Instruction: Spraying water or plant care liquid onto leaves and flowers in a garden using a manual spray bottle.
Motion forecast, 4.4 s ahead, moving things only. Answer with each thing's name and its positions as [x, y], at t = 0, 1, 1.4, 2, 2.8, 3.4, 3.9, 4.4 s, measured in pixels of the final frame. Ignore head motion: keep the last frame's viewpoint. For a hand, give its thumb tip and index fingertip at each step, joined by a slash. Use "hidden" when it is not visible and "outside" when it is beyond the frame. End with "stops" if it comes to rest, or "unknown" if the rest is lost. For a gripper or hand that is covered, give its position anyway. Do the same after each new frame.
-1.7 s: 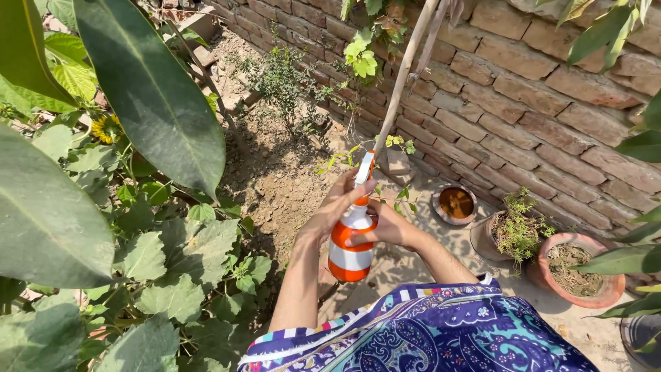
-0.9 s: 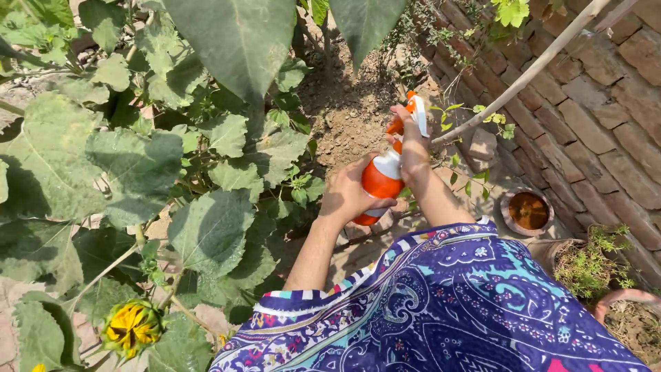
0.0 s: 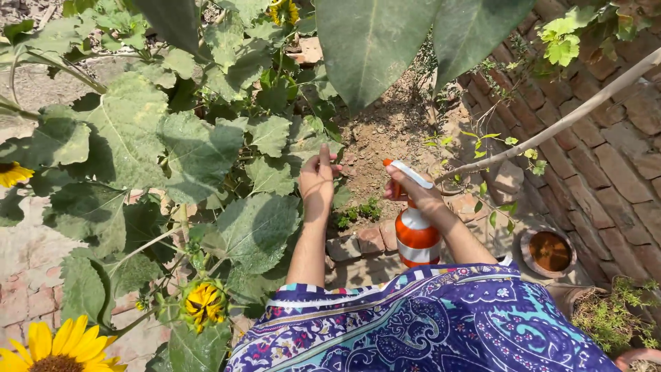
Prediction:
orange and white spray bottle: [415, 222] [317, 222] [322, 220] [482, 261] [562, 342] [572, 325] [564, 339] [535, 302]
left hand: [325, 145]/[336, 158] [235, 171]/[239, 165] [242, 157]/[262, 153] [416, 184]/[428, 192] [529, 226]/[536, 238] [579, 362]/[581, 296] [570, 371]/[566, 324] [538, 347]/[543, 288]
right hand: [391, 171]/[387, 177] [284, 161]/[275, 175] [299, 153]/[292, 177] [560, 203]/[526, 199] [625, 270]/[581, 281] [636, 278]/[611, 283] [613, 278]/[603, 307] [557, 282]/[571, 257]

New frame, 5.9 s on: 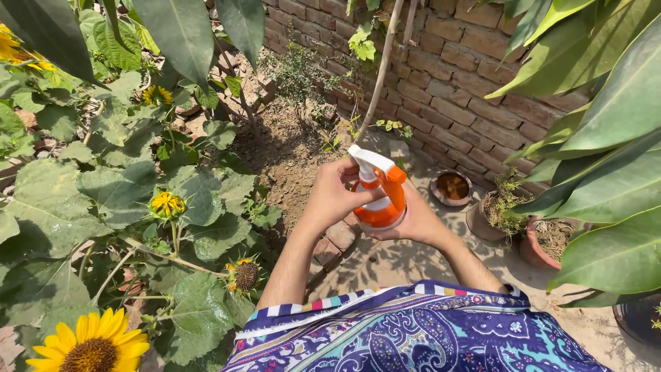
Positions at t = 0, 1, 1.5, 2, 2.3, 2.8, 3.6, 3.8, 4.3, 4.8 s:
left hand: [379, 193]/[378, 171] [378, 173]/[366, 161] [388, 157]/[370, 159] [388, 186]/[381, 152] [377, 173]/[365, 166] [374, 170]/[382, 163] [370, 154]/[379, 141] [373, 151]/[398, 142] [376, 148]/[374, 137] [358, 152]/[332, 118]
right hand: [373, 235]/[377, 174] [379, 227]/[390, 172] [372, 226]/[387, 171] [370, 246]/[379, 188] [362, 248]/[366, 194] [373, 248]/[377, 195] [379, 239]/[393, 178] [378, 255]/[373, 201] [376, 240]/[380, 194] [372, 244]/[374, 183]

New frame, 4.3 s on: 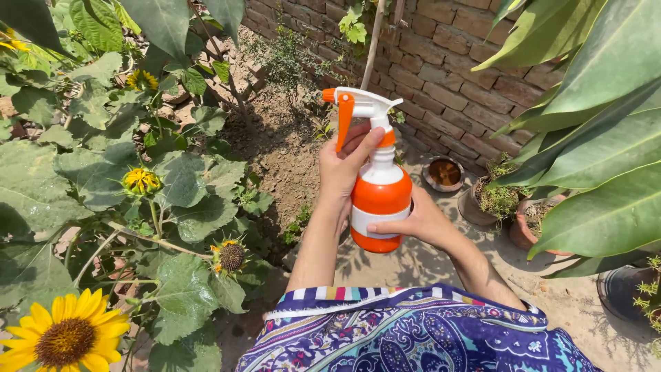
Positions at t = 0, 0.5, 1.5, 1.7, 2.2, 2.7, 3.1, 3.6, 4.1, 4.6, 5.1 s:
orange and white spray bottle: [380, 181] [376, 180] [369, 193] [367, 191] [366, 196] [363, 191] [370, 188] [378, 186] [381, 211] [362, 218] [341, 220]
left hand: [377, 135]/[374, 124] [358, 138]/[332, 103] [368, 140]/[374, 136] [362, 138]/[369, 132] [351, 134]/[372, 129] [360, 131]/[367, 131] [367, 134]/[375, 127] [377, 146]/[362, 126] [382, 170]/[392, 150] [357, 190]/[360, 168] [332, 189]/[314, 172]
right hand: [374, 228]/[377, 183] [370, 232]/[373, 171] [365, 246]/[362, 189] [366, 241]/[365, 189] [373, 251]/[360, 203] [360, 241]/[357, 198] [369, 236]/[367, 191] [369, 233]/[378, 186] [385, 266]/[371, 212] [355, 272]/[364, 215] [338, 270]/[362, 204]

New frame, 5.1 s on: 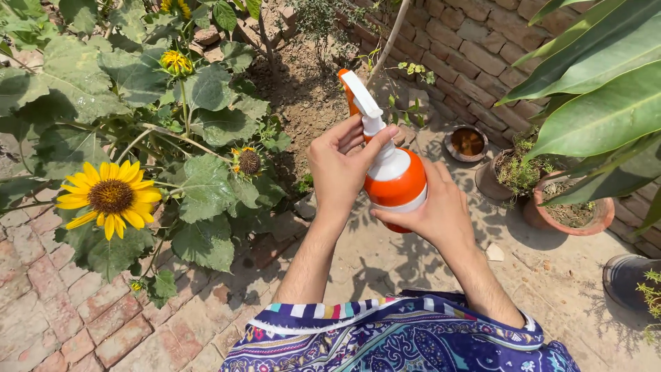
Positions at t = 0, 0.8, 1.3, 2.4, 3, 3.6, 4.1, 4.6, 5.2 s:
orange and white spray bottle: [390, 167] [350, 250] [372, 242] [456, 210] [439, 231] [428, 250] [425, 239] [415, 245] [423, 265]
left hand: [390, 132]/[373, 114] [350, 215]/[360, 188] [374, 204]/[348, 196] [469, 184]/[446, 157] [445, 187]/[472, 168] [447, 196]/[464, 200] [491, 186]/[466, 180] [462, 180]/[446, 180] [473, 204]/[456, 202]
right hand: [377, 216]/[411, 159] [342, 309]/[348, 243] [350, 277]/[398, 227] [425, 252]/[476, 199] [430, 291]/[423, 222] [421, 305]/[417, 242] [402, 291]/[426, 237] [432, 311]/[417, 236] [463, 325]/[394, 260]

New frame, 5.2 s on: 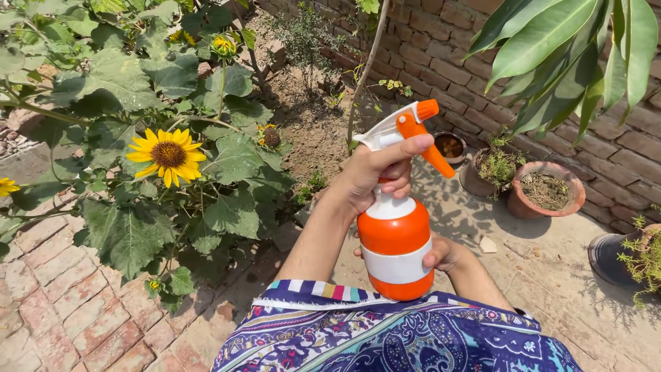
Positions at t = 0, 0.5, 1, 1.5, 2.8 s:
orange and white spray bottle: [393, 215] [377, 174] [381, 195] [346, 213] [526, 178]
left hand: [423, 146]/[412, 152] [407, 94]/[399, 92] [397, 126]/[395, 136] [361, 150]/[366, 172] [556, 115]/[550, 137]
right hand: [432, 262]/[371, 227] [386, 228]/[378, 187] [410, 244]/[380, 216] [422, 213]/[423, 194] [533, 161]/[517, 153]

